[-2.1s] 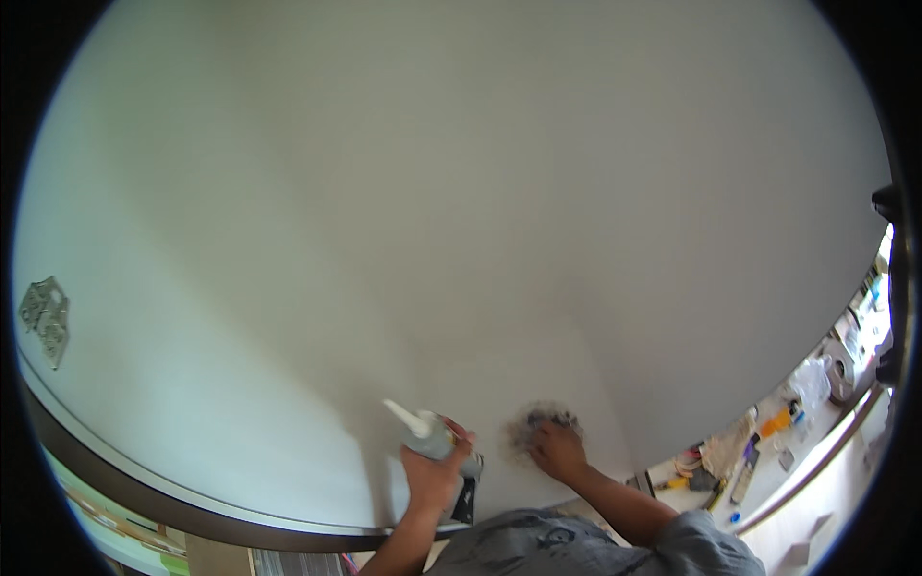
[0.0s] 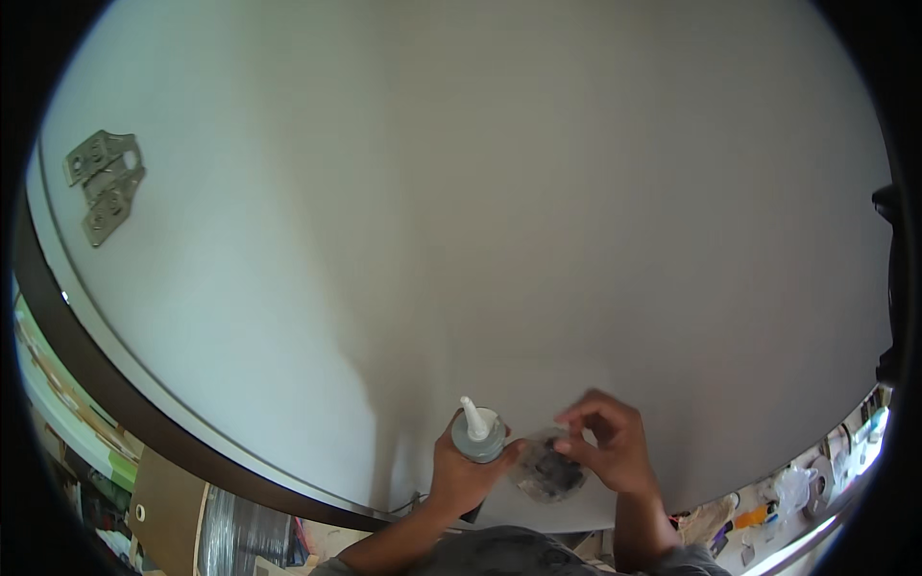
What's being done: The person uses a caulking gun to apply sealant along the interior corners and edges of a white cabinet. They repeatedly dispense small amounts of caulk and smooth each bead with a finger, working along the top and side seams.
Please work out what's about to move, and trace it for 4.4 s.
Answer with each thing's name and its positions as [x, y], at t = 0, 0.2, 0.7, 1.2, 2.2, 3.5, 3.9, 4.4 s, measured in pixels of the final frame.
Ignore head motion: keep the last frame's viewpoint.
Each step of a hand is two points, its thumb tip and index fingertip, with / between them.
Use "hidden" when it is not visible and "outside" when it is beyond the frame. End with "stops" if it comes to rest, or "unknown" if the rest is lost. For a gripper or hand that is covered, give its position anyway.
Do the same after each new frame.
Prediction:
grey caulking gun with sealant tube: [478, 436] [470, 437] [449, 399] [447, 342] [444, 361] [435, 351] stops
left hand: [519, 443]/[496, 424] [502, 445]/[482, 429] [475, 400]/[455, 390] [469, 344]/[451, 341] [464, 359]/[448, 351] [455, 351]/[438, 340] [456, 352]/[440, 343] [458, 357]/[442, 349]
right hand: [551, 451]/[556, 428] [482, 415]/[479, 382] [442, 348]/[436, 337] [451, 230]/[442, 205] [430, 219]/[416, 193] [442, 245]/[423, 215] [438, 238]/[422, 220] [444, 242]/[422, 207]

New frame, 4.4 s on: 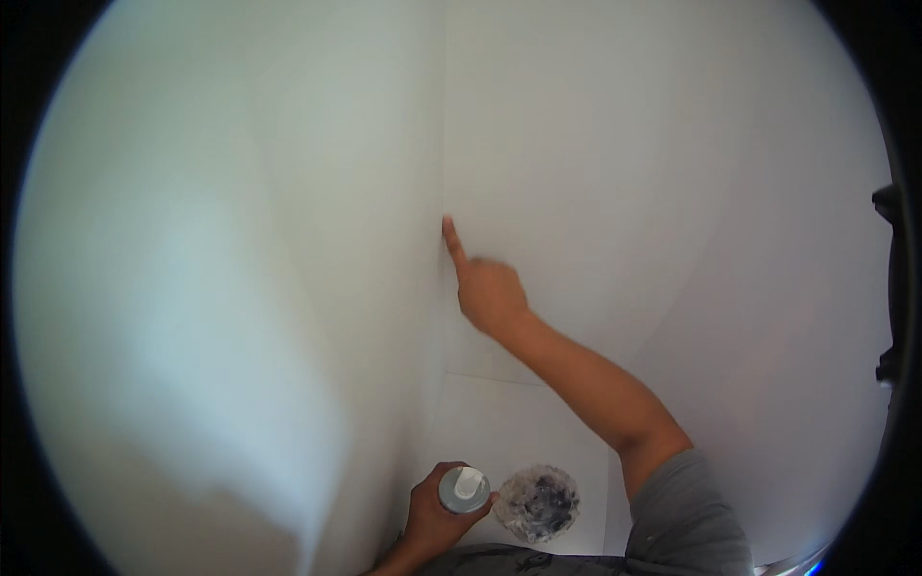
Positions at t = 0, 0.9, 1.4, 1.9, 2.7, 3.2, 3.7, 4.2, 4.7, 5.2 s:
grey caulking gun with sealant tube: [464, 491] [459, 487] [443, 485] [451, 485] [548, 487] [550, 484] [540, 477] [537, 483] [534, 498] [478, 511]
left hand: [497, 497]/[472, 479] [494, 499]/[467, 478] [478, 494]/[461, 486] [487, 494]/[467, 478] [561, 481]/[541, 439] [587, 503]/[570, 457] [579, 498]/[559, 453] [574, 498]/[553, 458] [569, 494]/[547, 464] [514, 520]/[489, 495]
right hand: [477, 285]/[451, 222] [516, 522]/[522, 498] [513, 522]/[519, 507] [515, 521]/[522, 518] [600, 572]/[560, 561] [578, 573]/outside [567, 556]/[557, 569] [576, 548]/[564, 568] [556, 524]/[542, 536] [508, 546]/[527, 515]

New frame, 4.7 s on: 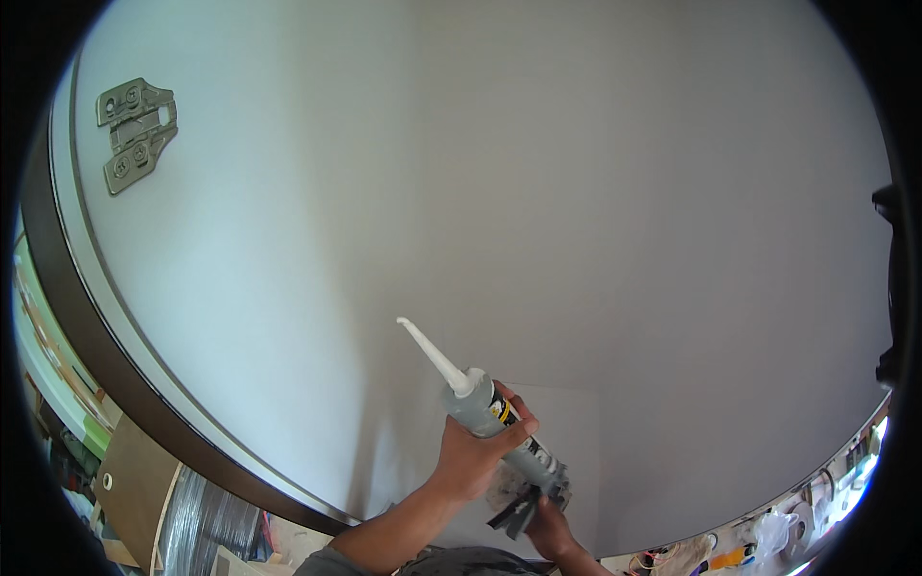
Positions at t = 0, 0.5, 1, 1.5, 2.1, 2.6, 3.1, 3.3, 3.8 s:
grey caulking gun with sealant tube: [500, 428] [459, 457] [456, 438] [455, 436] [451, 443] [450, 446] [447, 449] [442, 447] [439, 444]
left hand: [532, 426]/[510, 396] [491, 467]/[469, 442] [479, 445]/[458, 425] [480, 440]/[458, 426] [478, 445]/[458, 427] [476, 448]/[457, 429] stops
right hand: [543, 493]/[531, 508] [461, 444]/[472, 403] [467, 413]/[468, 387] [477, 297]/[472, 271] [473, 297]/[459, 266] [470, 313]/[453, 276] [468, 346]/[450, 314] [465, 342]/[447, 309] [457, 229]/[440, 179]

